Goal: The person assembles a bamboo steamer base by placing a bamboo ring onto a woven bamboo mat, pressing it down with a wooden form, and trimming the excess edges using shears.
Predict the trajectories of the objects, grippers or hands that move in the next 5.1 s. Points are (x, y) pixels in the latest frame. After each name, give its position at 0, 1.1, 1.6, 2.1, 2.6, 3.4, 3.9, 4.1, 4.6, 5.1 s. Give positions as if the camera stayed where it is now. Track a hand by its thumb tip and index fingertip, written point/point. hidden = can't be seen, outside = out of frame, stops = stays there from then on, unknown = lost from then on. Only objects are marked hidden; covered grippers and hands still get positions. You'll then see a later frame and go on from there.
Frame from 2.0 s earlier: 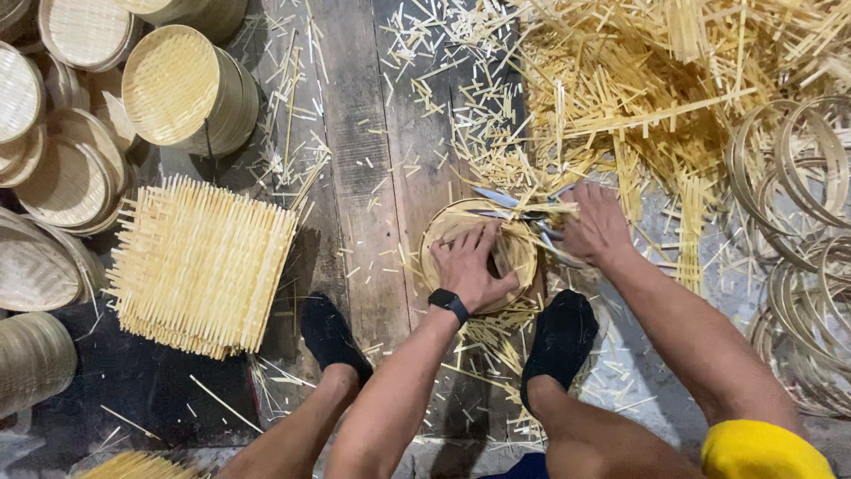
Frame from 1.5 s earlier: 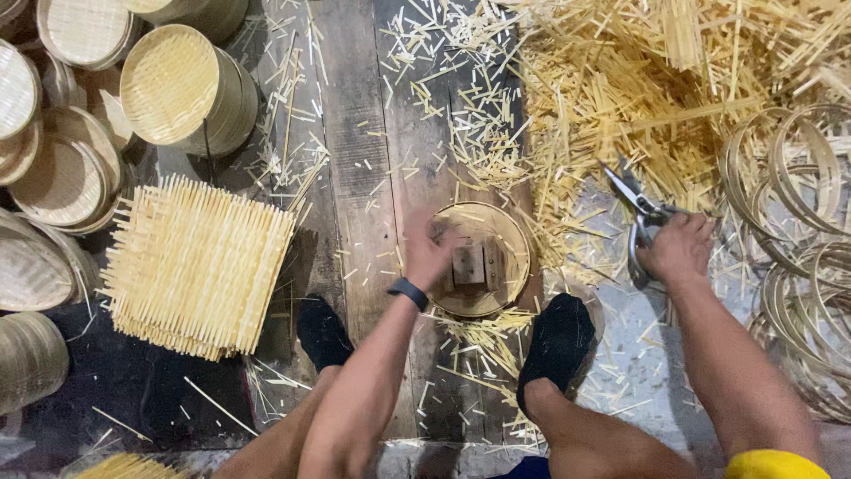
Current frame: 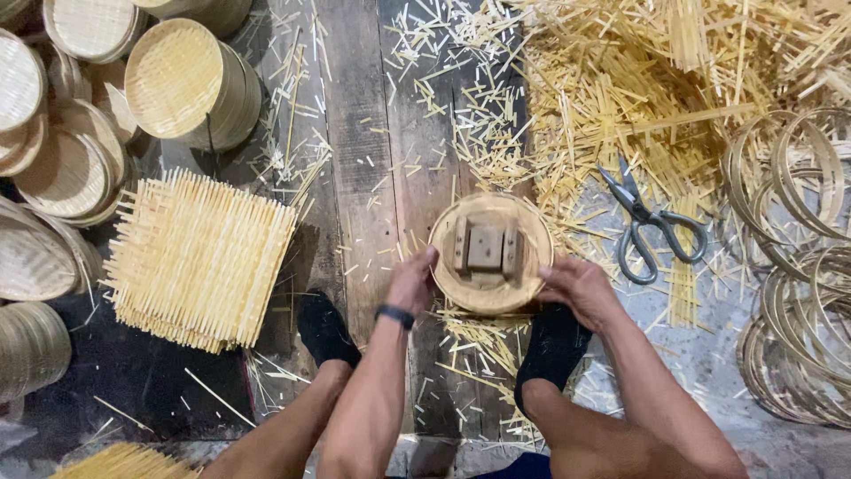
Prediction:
round wooden form with handle: (488, 251) (491, 259) (517, 280) (477, 283) (434, 263) (426, 256) hidden hidden hidden hidden
round woven bamboo tray: (489, 254) (494, 230) (439, 268) outside hidden hidden hidden hidden outside outside
woven bamboo mat: (201, 257) (201, 257) (201, 257) (201, 257) (201, 257) (268, 191) (450, 246) (451, 239) (462, 232) (458, 229)
left hand: (431, 254)/(434, 247) (467, 249)/(465, 227) (390, 274)/(389, 270) (444, 242)/(449, 251) (303, 260)/(275, 242) (328, 277)/(329, 261) (396, 257)/(374, 245) (401, 250)/(393, 246) (409, 246)/(390, 231) (404, 234)/(352, 216)
right hand: (545, 272)/(544, 268) (496, 268)/(490, 254) (568, 283)/(548, 257) (533, 280)/(515, 258) (499, 272)/(495, 267) (543, 239)/(521, 236) (509, 248)/(513, 239) (513, 240)/(516, 229) (846, 210)/outside outside

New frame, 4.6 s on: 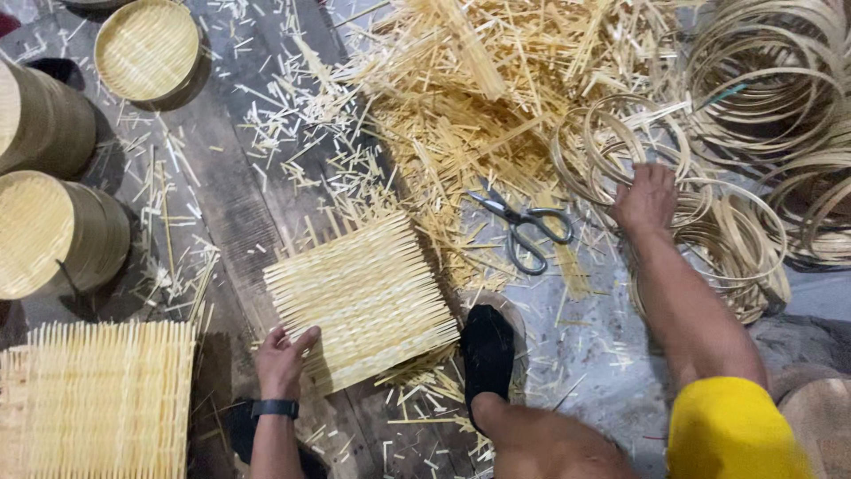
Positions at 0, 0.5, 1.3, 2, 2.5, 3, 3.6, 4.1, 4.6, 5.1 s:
thin bamboo ring: (638, 144) (663, 176) (369, 438) (388, 455) (314, 376) (333, 394) (335, 312) (348, 300) stops
left hand: (316, 333)/(294, 325) (306, 322)/(248, 324) (284, 347)/(310, 341) (250, 333)/(303, 375) (213, 330)/(231, 346) (257, 327)/(268, 351) (271, 329)/(268, 318) (297, 322)/(288, 316) stops
right hand: (621, 188)/(629, 175) (681, 199)/(679, 197) (331, 407)/(306, 366) (295, 377)/(291, 370) (375, 256)/(389, 288) (355, 284)/(400, 302) (388, 266)/(396, 257) (400, 271)/(404, 262) stops

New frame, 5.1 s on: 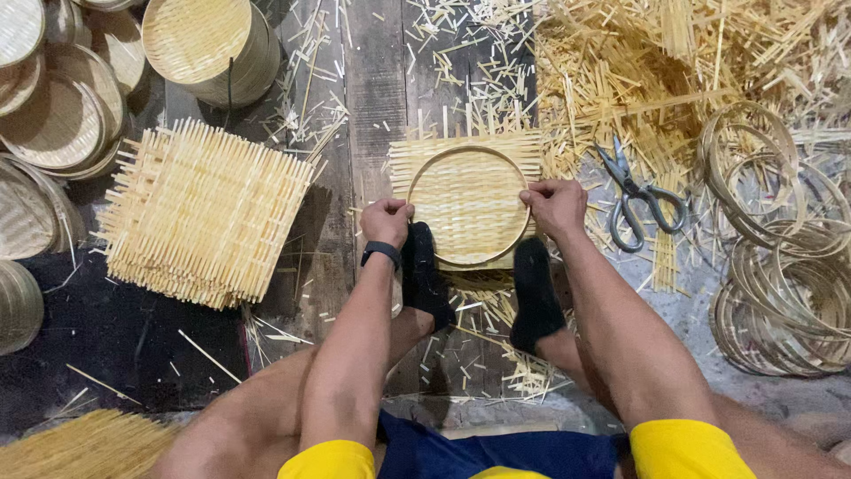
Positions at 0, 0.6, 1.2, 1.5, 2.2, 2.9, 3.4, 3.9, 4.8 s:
large metal shears: (632, 190) (632, 190) (632, 190) (632, 190) (632, 190) (633, 190) (618, 237) (583, 245) (542, 215)
round wooden form with handle: hidden hidden hidden hidden hidden (484, 206) (468, 219) (483, 231) (497, 242)
woven bamboo mat: (468, 202) (475, 186) (472, 178) (472, 193) (462, 195) (482, 211) (473, 218) (486, 229) (498, 240)
thin bamboo ring: (468, 205) (475, 198) (472, 187) (472, 191) (462, 195) (482, 211) (473, 218) (486, 229) (498, 240)
left hand: (410, 209)/(403, 207) (441, 163)/(436, 148) (466, 126)/(466, 132) (468, 126)/(462, 140) (448, 130)/(438, 154) (466, 245)/(473, 248) (498, 221)/(458, 198) (503, 252)/(482, 199) (501, 266)/(504, 201)
right hand: (524, 197)/(532, 191) (442, 248)/(457, 194) (456, 207)/(460, 177) (492, 130)/(499, 166) (487, 134)/(489, 163) (656, 235)/(671, 230) (615, 264)/(622, 258) (576, 255)/(599, 230) (562, 228)/(586, 215)

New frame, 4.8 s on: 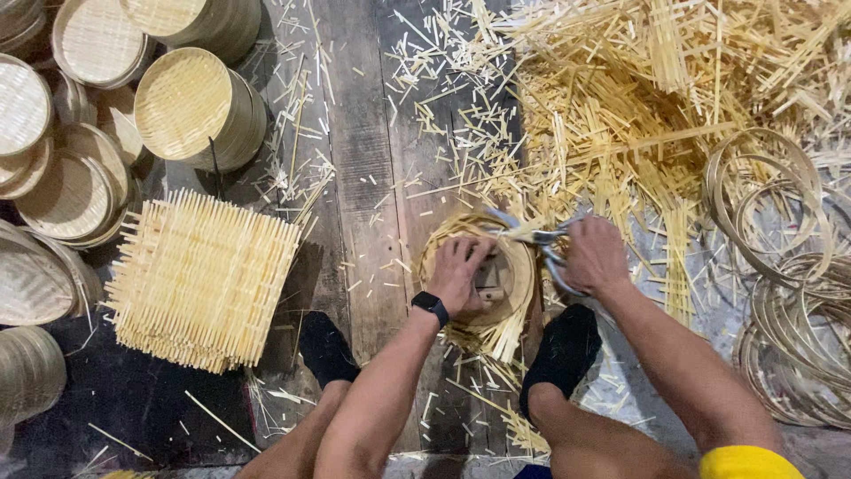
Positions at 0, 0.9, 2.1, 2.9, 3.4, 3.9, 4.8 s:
large metal shears: (543, 238) (539, 237) (540, 237) (541, 244) (529, 232) (537, 228) (634, 199)
round wooden form with handle: (484, 278) (480, 275) (470, 267) (469, 266) (472, 269) stops
woven bamboo mat: (480, 279) (479, 275) (470, 267) (469, 266) (472, 269) stops
thin bamboo ring: (480, 279) (479, 275) (470, 267) (469, 266) (472, 269) stops
left hand: (490, 301)/(489, 236) (474, 303)/(485, 236) (511, 279)/(467, 231) (505, 259)/(450, 227) (506, 281)/(476, 231) (498, 306)/(497, 246) (453, 237)/(445, 213)
right hand: (558, 256)/(584, 241) (564, 250)/(582, 245) (576, 247)/(578, 237) (563, 250)/(575, 234) (571, 246)/(577, 236) (552, 251)/(572, 223) (619, 223)/(635, 225)

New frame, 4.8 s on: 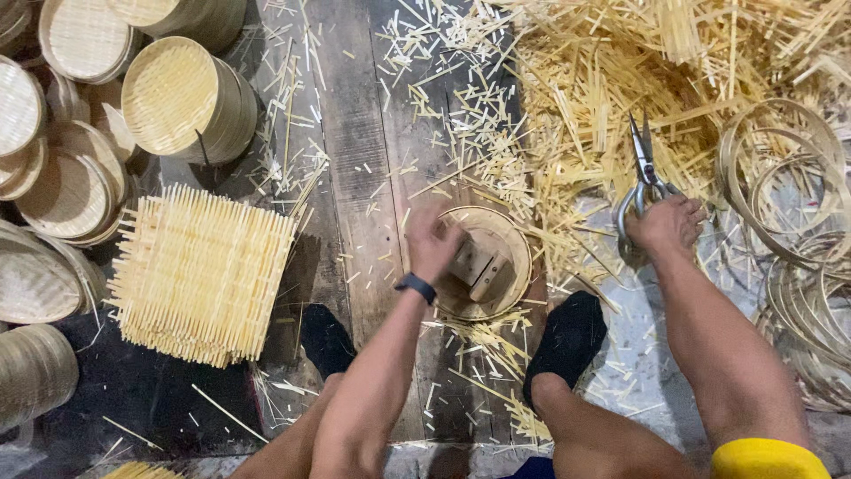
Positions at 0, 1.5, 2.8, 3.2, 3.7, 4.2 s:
round wooden form with handle: (477, 263) (486, 261) (512, 241) (538, 266) (522, 279) (423, 270)
woven bamboo mat: (476, 263) (487, 264) (500, 226) (433, 263) (357, 42) outside
thin bamboo ring: (476, 263) (487, 264) (500, 226) (433, 263) (357, 42) outside
left hand: (456, 226)/(447, 201) (435, 251)/(424, 256) (469, 239)/(472, 220) (370, 260)/(377, 263) (411, 215)/(428, 225) (368, 255)/(347, 249)
right hand: (632, 205)/(649, 206) (540, 267)/(547, 267) (510, 266)/(525, 252) (560, 292)/(547, 278) (565, 288)/(547, 277) (505, 267)/(497, 268)

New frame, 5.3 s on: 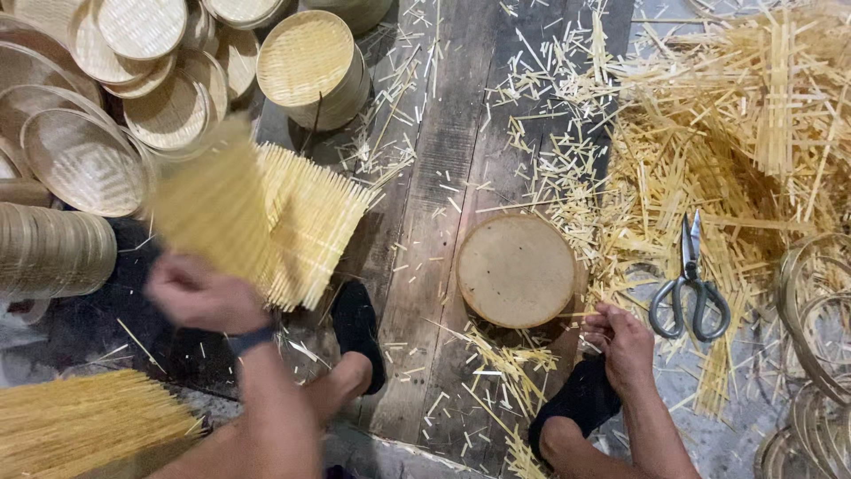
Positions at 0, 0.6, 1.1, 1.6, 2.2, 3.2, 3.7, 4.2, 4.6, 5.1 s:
woven bamboo mat: (215, 206) (477, 205) (531, 271) (527, 262) (559, 263) stops
thin bamboo ring: hidden hidden hidden outside (604, 297) (605, 408) (563, 267) (554, 268) (541, 267) (543, 262)
left hand: (183, 259)/(191, 259) (467, 299)/(469, 298) (472, 258)/(458, 250) (471, 255)/(454, 243) (550, 212)/(561, 214) (512, 253)/(540, 294) (477, 215)/(492, 223) (484, 208)/(484, 227) (483, 247)/(481, 234) (483, 246)/(480, 242)
right hand: (612, 308)/(597, 308) (637, 296)/(604, 293) (584, 299)/(589, 294) (770, 296)/(804, 295) (661, 405)/(665, 391) (514, 332)/(541, 319) (696, 242)/(652, 245) (652, 256)/(628, 269) (608, 269)/(618, 264) (611, 266)/(620, 262)

